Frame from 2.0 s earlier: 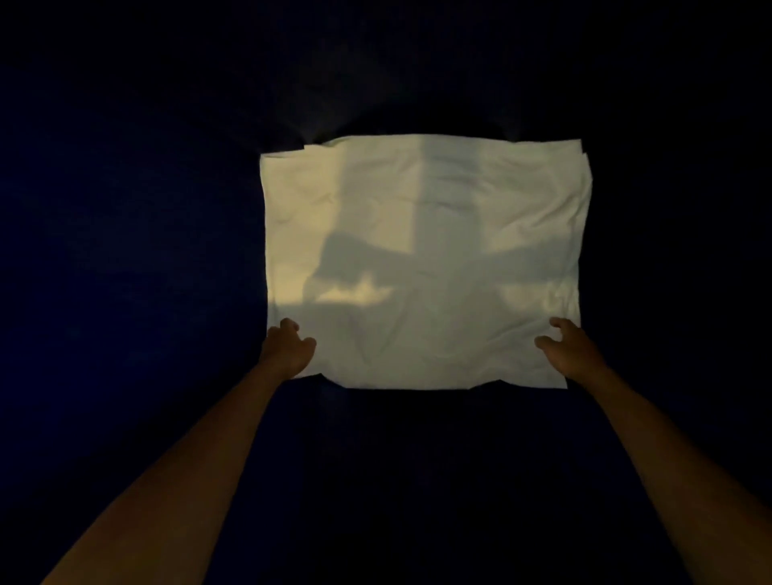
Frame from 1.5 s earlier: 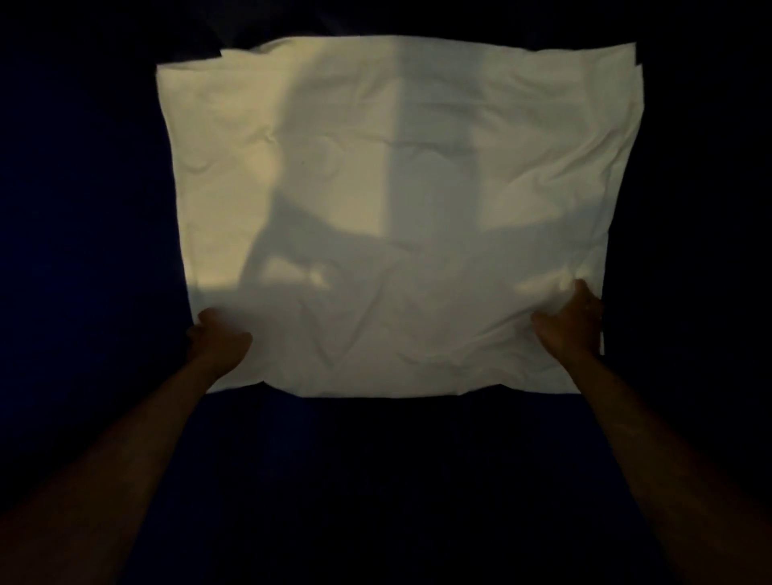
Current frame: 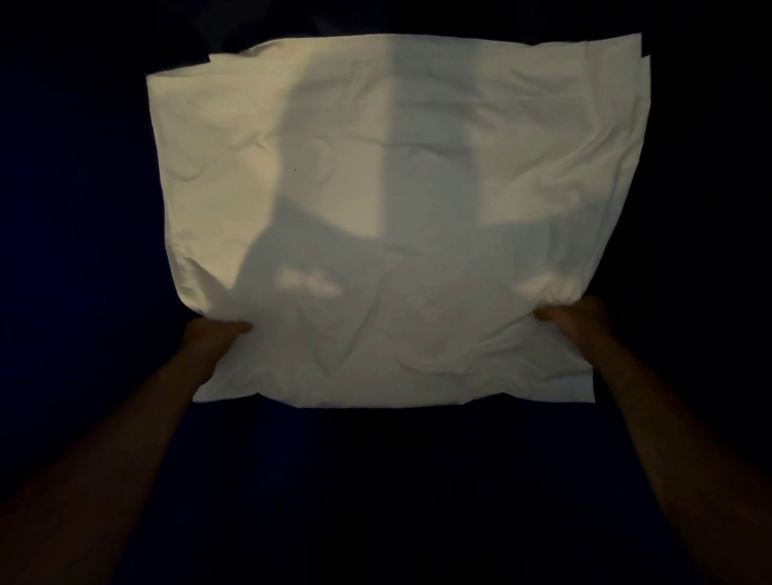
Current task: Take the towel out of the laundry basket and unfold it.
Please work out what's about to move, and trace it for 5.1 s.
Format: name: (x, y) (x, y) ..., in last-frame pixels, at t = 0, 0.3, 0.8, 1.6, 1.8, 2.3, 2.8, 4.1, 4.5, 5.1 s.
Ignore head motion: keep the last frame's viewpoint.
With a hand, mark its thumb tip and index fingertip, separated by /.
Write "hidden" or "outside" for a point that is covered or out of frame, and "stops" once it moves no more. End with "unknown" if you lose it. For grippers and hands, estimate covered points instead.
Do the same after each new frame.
white towel: (396, 223) (397, 225) (391, 225) (376, 276) (348, 378) hidden hidden hidden hidden hidden
left hand: (251, 326)/(230, 319) (254, 325)/(237, 317) (246, 324)/(233, 312) (166, 305)/(154, 314) (54, 329)/(54, 334) unknown
right hand: (533, 313)/(555, 310) (533, 315)/(543, 311) (527, 309)/(533, 302) (572, 303)/(596, 285) (663, 342)/(666, 305) unknown

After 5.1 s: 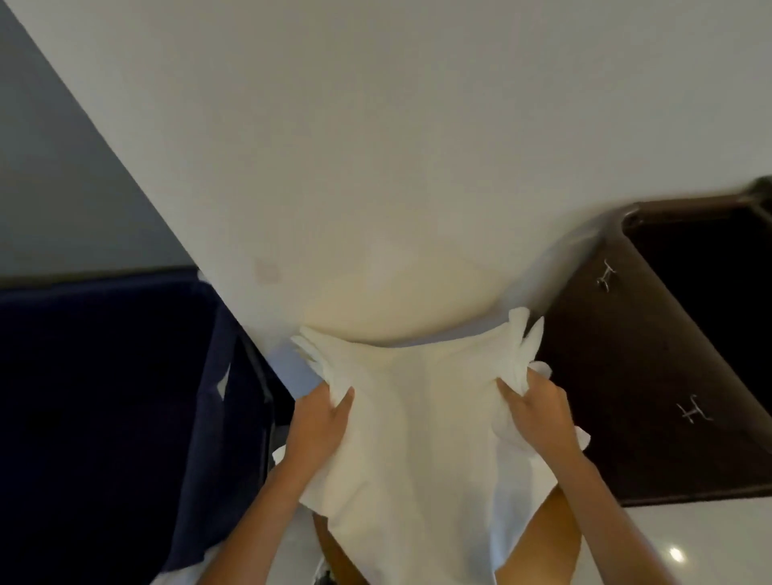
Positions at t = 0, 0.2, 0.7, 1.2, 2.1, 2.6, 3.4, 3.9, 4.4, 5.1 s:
white towel: (425, 449) (442, 459) (443, 471) (440, 465) (443, 457) (449, 454) (490, 445) (467, 453) (444, 462) (435, 458)
left hand: (351, 387)/(346, 398) (361, 430)/(352, 429) (313, 525)/(300, 497) (419, 517)/(420, 489) (518, 479)/(515, 469) (561, 443)/(538, 439) (575, 409)/(555, 395) (447, 429)/(427, 417) (413, 441)/(397, 436) (393, 426)/(398, 385)
right hand: (498, 377)/(509, 386) (512, 414)/(518, 417) (575, 506)/(579, 479) (507, 530)/(506, 500) (563, 529)/(584, 532) (549, 511)/(552, 491) (571, 497)/(581, 482) (460, 520)/(462, 489) (427, 532)/(424, 511) (411, 537)/(416, 514)

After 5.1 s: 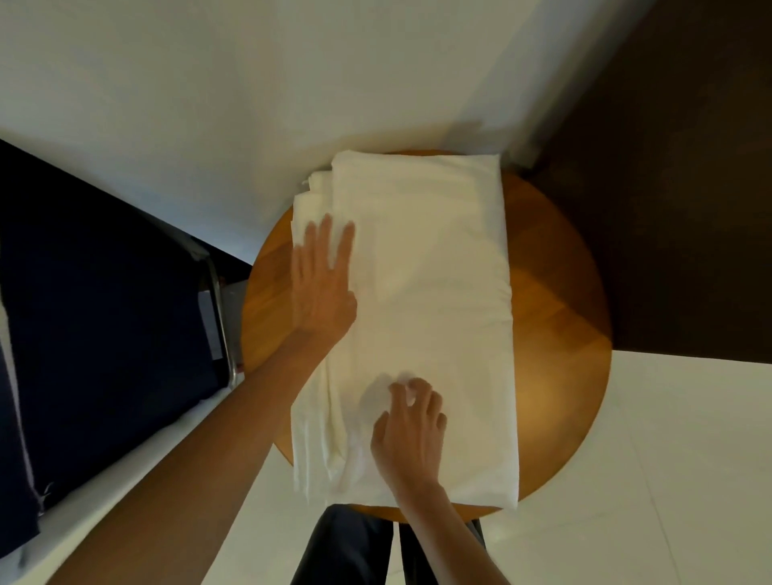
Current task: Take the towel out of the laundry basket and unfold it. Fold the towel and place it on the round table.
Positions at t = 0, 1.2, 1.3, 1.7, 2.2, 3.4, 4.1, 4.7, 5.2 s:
white towel: (410, 328) (433, 366) (433, 366) (433, 366) (439, 360) (594, 319) (493, 328) (471, 334) (454, 330)
left hand: (346, 286)/(344, 222) (425, 358)/(418, 311) (424, 365)/(415, 313) (474, 342)/(478, 304) (554, 308)/(524, 291) (705, 209)/(672, 172) (437, 240)/(384, 215) (457, 276)/(451, 245) (416, 326)/(375, 304)
right hand: (382, 425)/(389, 396) (475, 368)/(494, 337) (481, 373)/(498, 340) (550, 372)/(596, 352) (565, 365)/(580, 331) (676, 338)/(714, 287) (444, 383)/(452, 352) (470, 320)/(502, 289) (443, 309)/(435, 275)

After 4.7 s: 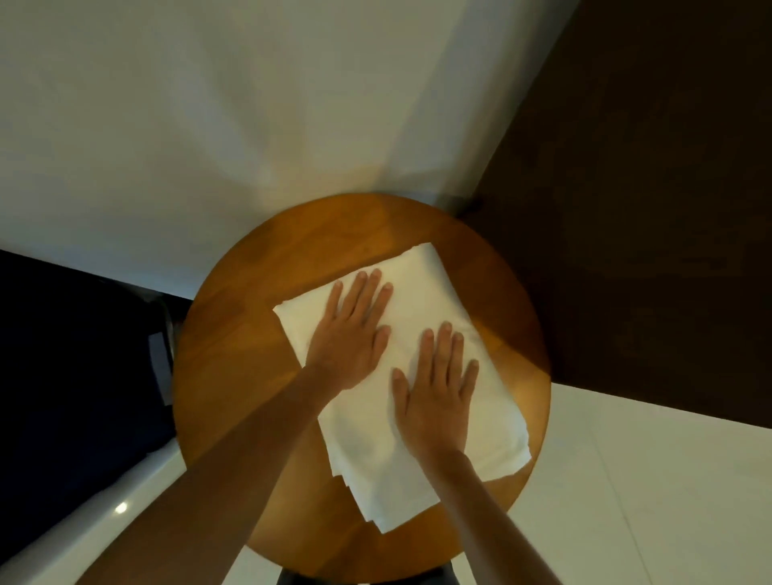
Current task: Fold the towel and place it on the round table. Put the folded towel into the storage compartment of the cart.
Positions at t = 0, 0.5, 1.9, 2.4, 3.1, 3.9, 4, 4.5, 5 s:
white towel: (404, 380) (391, 373) (360, 472) outside outside outside outside outside outside
left hand: (387, 322)/(383, 288) (349, 375)/(310, 352) (273, 449)/(261, 436) outside/(196, 537) outside outside outside outside outside
right hand: (400, 367)/(432, 333) (374, 356)/(367, 320) (426, 451)/(450, 428) outside/(508, 530) outside outside outside outside outside

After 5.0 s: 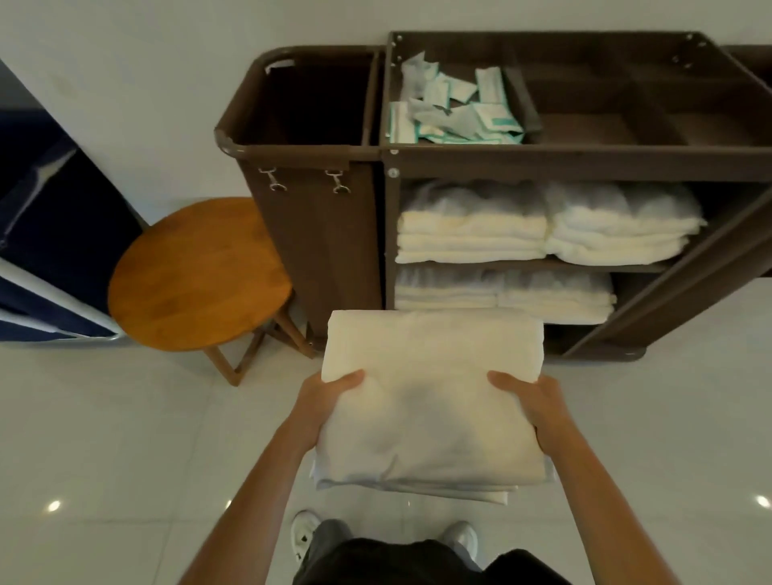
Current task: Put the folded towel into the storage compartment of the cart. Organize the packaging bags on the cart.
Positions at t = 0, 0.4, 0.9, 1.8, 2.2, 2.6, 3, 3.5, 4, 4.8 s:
white towel: (432, 402) (522, 401) (509, 370) (460, 361) (447, 342) (448, 343) (440, 334) (436, 331) (435, 331) (440, 321)
left hand: (365, 373)/(356, 374) (453, 371)/(436, 374) (454, 351)/(439, 354) (433, 353)/(424, 357) (420, 328)/(405, 333) (418, 336)/(404, 335) (411, 324)/(399, 321) (417, 334)/(410, 319) (419, 343)/(412, 333) (480, 327)/(478, 332)
right hand: (486, 375)/(498, 378) (573, 380)/(586, 383) (552, 358)/(564, 361) (481, 355)/(487, 354) (467, 327)/(479, 326) (471, 338)/(480, 338) (463, 324)/(479, 318) (453, 333)/(460, 319) (455, 339)/(459, 334) (525, 331)/(536, 339)

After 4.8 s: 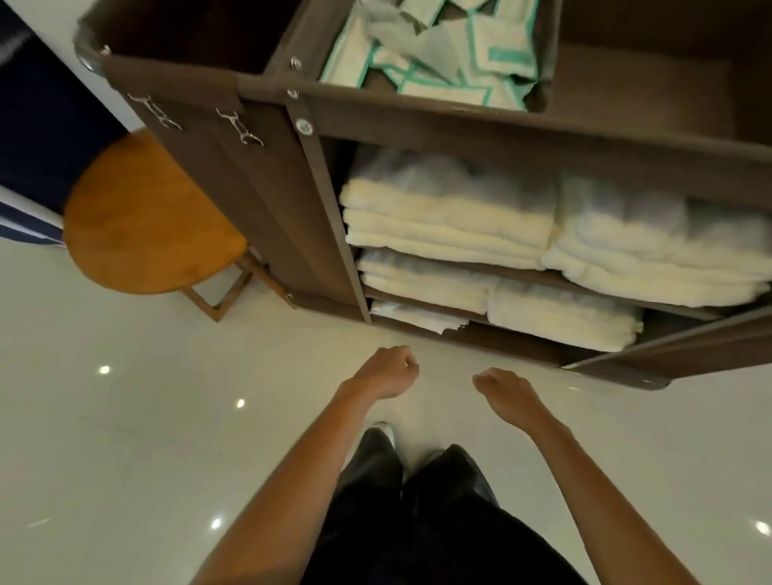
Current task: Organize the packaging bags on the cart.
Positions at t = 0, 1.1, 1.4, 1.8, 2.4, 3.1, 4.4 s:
small white packet with teal band: (503, 46) (503, 46) (503, 46) (477, 17) outside (466, 3) outside
small white packet with teal border: outside outside outside outside (458, 8) (448, 17) outside
left hand: (414, 360)/(416, 363) outside outside (448, 2)/outside outside outside outside
right hand: (477, 375)/(484, 393) outside/(506, 2) (470, 12)/outside (454, 24)/outside (453, 0)/outside outside outside

